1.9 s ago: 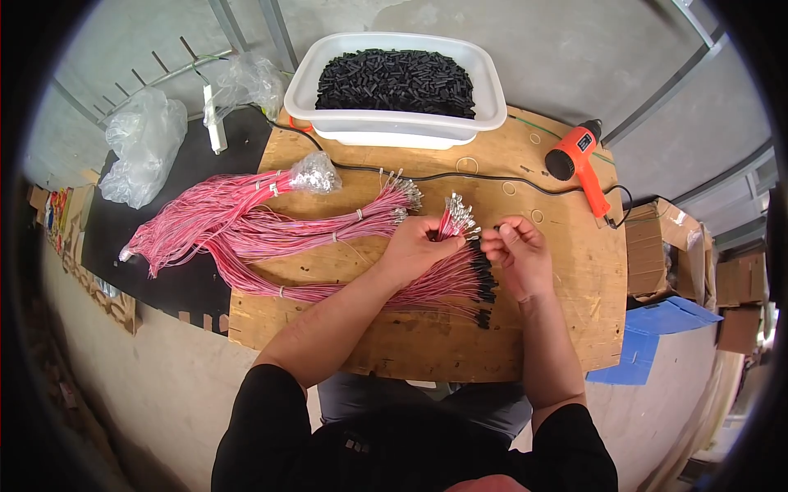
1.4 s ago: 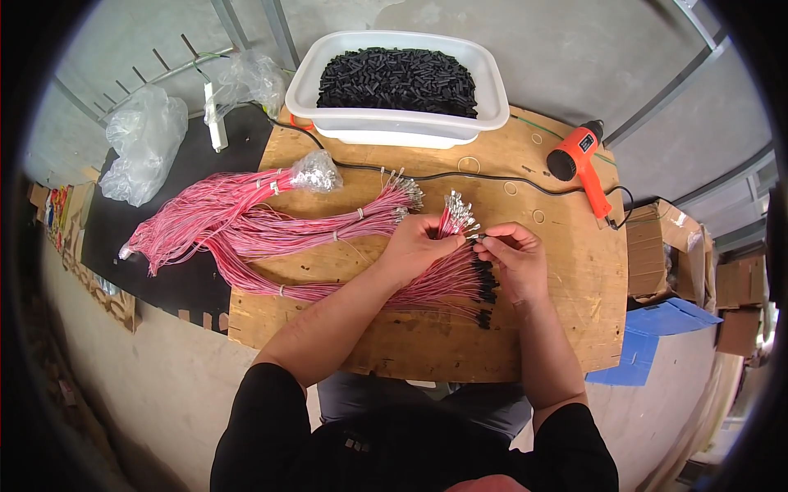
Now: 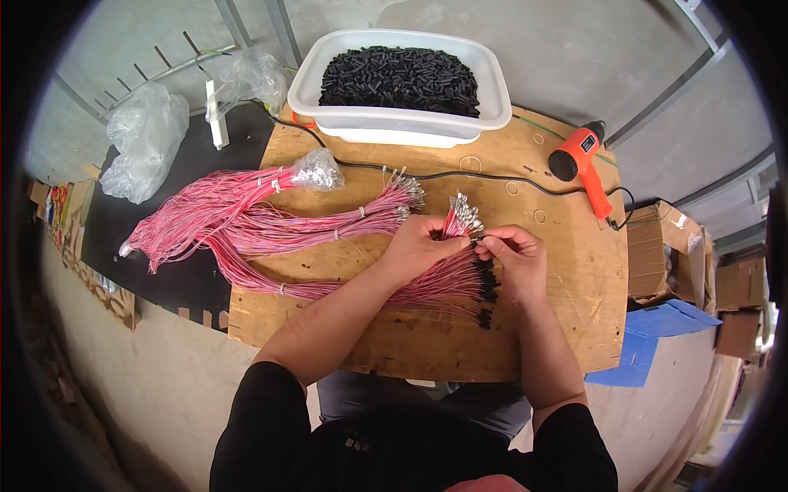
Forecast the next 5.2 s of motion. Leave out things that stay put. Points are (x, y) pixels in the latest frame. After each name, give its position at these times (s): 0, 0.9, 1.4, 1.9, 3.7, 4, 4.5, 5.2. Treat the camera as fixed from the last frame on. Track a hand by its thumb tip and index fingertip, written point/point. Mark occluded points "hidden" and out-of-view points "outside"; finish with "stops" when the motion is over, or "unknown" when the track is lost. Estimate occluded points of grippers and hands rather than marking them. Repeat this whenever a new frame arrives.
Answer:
bundle of red and white wires with metal terminals: (454, 225) (453, 227) (455, 226) (451, 226) (458, 216) (457, 225) (476, 222) (483, 216)
left hand: (465, 243)/(466, 239) (464, 243)/(465, 242) (465, 241)/(466, 242) (463, 241)/(462, 236) (469, 231)/(469, 225) (469, 240)/(471, 233) (487, 236)/(474, 233) (489, 231)/(483, 223)
right hand: (489, 239)/(485, 232) (498, 233)/(485, 233) (496, 234)/(485, 234) (525, 219)/(517, 222) outside (463, 118)/(459, 102) (411, 95)/(405, 75) (465, 57)/(462, 52)

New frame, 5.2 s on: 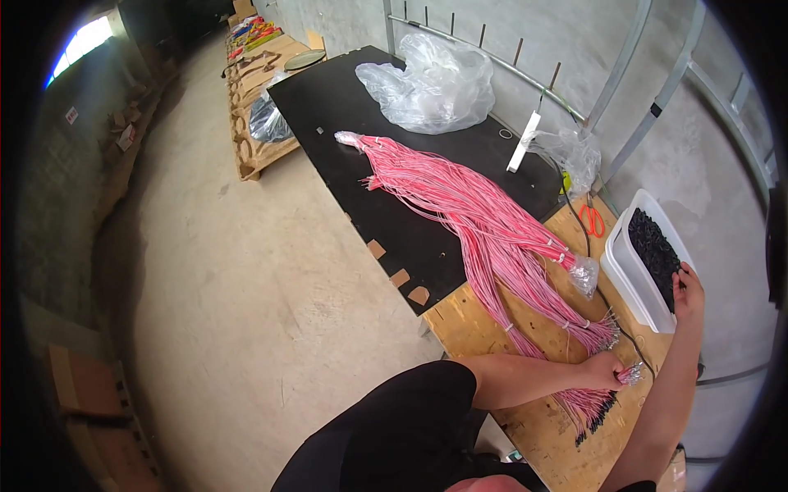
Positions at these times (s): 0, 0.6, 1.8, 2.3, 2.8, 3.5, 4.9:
bundle of red and white wires with metal terminals: (623, 376) (624, 381) (609, 368) (609, 367) (612, 367) (608, 379) (606, 370)
handful of black sleeves: (681, 280) (691, 299) (627, 394) hidden hidden hidden (623, 407)
left hand: (620, 388)/(618, 380) (620, 392)/(614, 387) (608, 383)/(608, 380) (609, 379)/(608, 378) (612, 380)/(610, 378) (604, 393)/(604, 391) (605, 384)/(604, 382)
right hand: (682, 269)/(682, 264) (696, 281)/(696, 279) (621, 383)/(620, 382) (628, 385)/(624, 379) (615, 392)/(610, 388) (615, 404)/(612, 399) (632, 393)/(631, 385)

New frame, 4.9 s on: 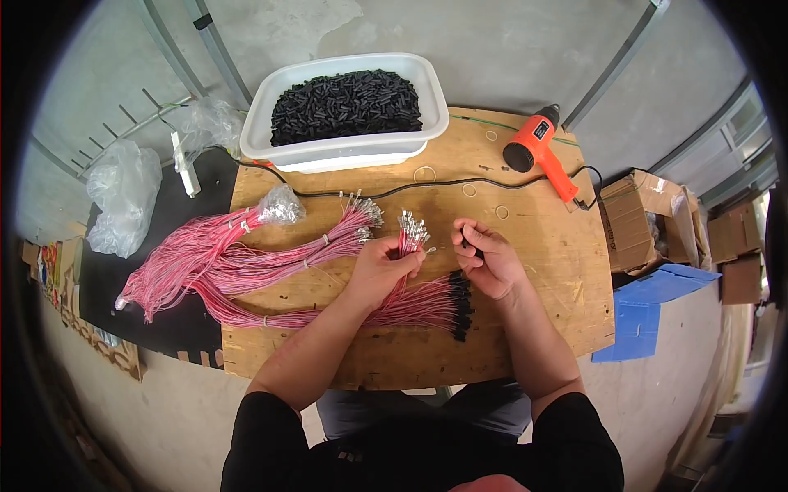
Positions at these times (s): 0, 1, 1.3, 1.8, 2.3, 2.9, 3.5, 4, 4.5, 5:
handful of black sleeves: (475, 250) (476, 250) (479, 249) (471, 245) (471, 245) (470, 247) (470, 256) (470, 264) stops
right hand: (469, 228)/(459, 223) (470, 229)/(457, 219) (473, 225)/(465, 220) (450, 246)/(448, 239) (447, 247)/(446, 240) (446, 246)/(445, 242) (453, 239)/(449, 239) (454, 241)/(448, 245) stops

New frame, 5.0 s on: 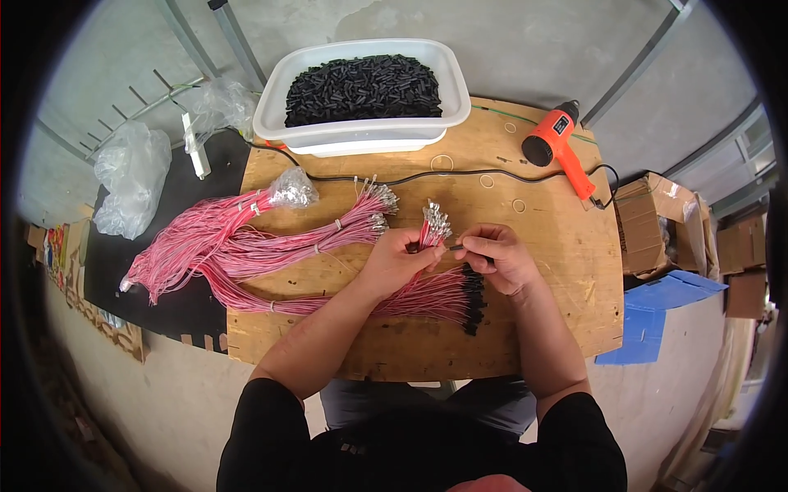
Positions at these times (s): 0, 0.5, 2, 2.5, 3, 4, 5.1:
handful of black sleeves: (489, 260) (487, 261) (497, 238) (503, 240) (486, 252) (484, 240) (486, 251)
right hand: (469, 238)/(463, 239) (467, 239)/(463, 240) (490, 219)/(479, 209) (496, 216)/(489, 207) (474, 231)/(462, 224) (460, 242)/(458, 231) (475, 228)/(464, 228)

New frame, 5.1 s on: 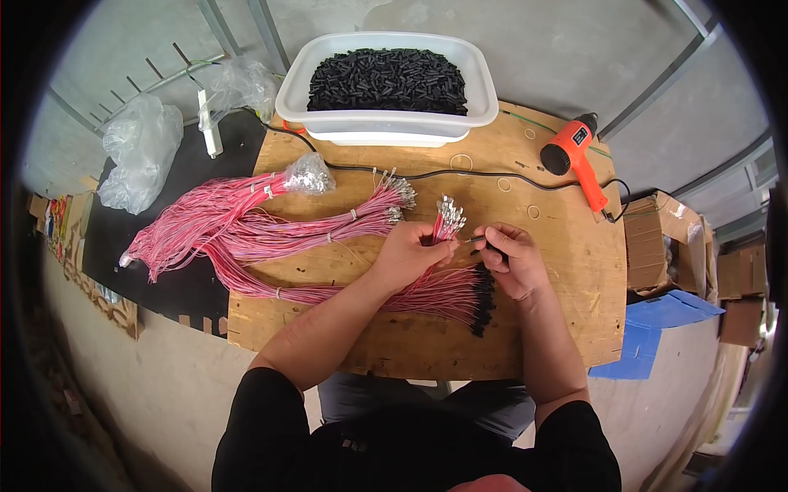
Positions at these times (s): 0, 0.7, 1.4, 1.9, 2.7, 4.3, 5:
right hand: (491, 229)/(479, 229) (481, 239)/(473, 235) (480, 239)/(477, 234) (483, 236)/(479, 234) (483, 237)/(476, 237) (504, 228)/(495, 214) (484, 236)/(474, 226)

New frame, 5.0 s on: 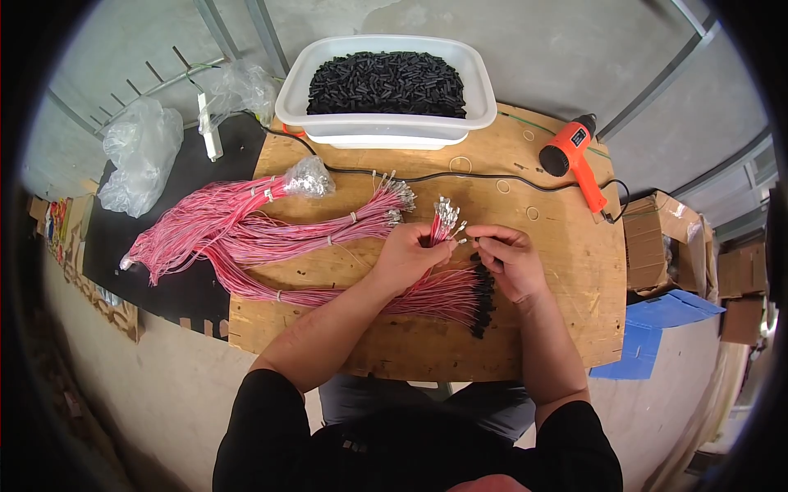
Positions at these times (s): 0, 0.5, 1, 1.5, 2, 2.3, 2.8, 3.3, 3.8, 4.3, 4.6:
bundle of red and white wires with metal terminals: (440, 231) (441, 232) (443, 232) (442, 231) (444, 233) (445, 233) (455, 232) (455, 231) (436, 231) (429, 234) (413, 232)
handful of black sleeves: (497, 258) (497, 241) (498, 245) (503, 240) (500, 259) (501, 259) (516, 243) (519, 238) (499, 253) (510, 251) (507, 230)
left hand: (454, 243)/(451, 249) (454, 244)/(450, 251) (455, 247)/(450, 255) (454, 245)/(452, 249) (454, 246)/(450, 254) (456, 246)/(452, 253) (468, 246)/(457, 242) (462, 247)/(447, 239) (451, 248)/(444, 240) (444, 251)/(441, 240) (428, 243)/(426, 238)
right hand: (484, 237)/(473, 227) (474, 243)/(477, 236) (474, 247)/(476, 238) (480, 242)/(482, 232) (488, 233)/(478, 235) (487, 235)/(479, 237) (512, 221)/(507, 229) (519, 211)/(507, 212) (489, 223)/(491, 233) (503, 224)/(494, 227) (506, 210)/(498, 212)

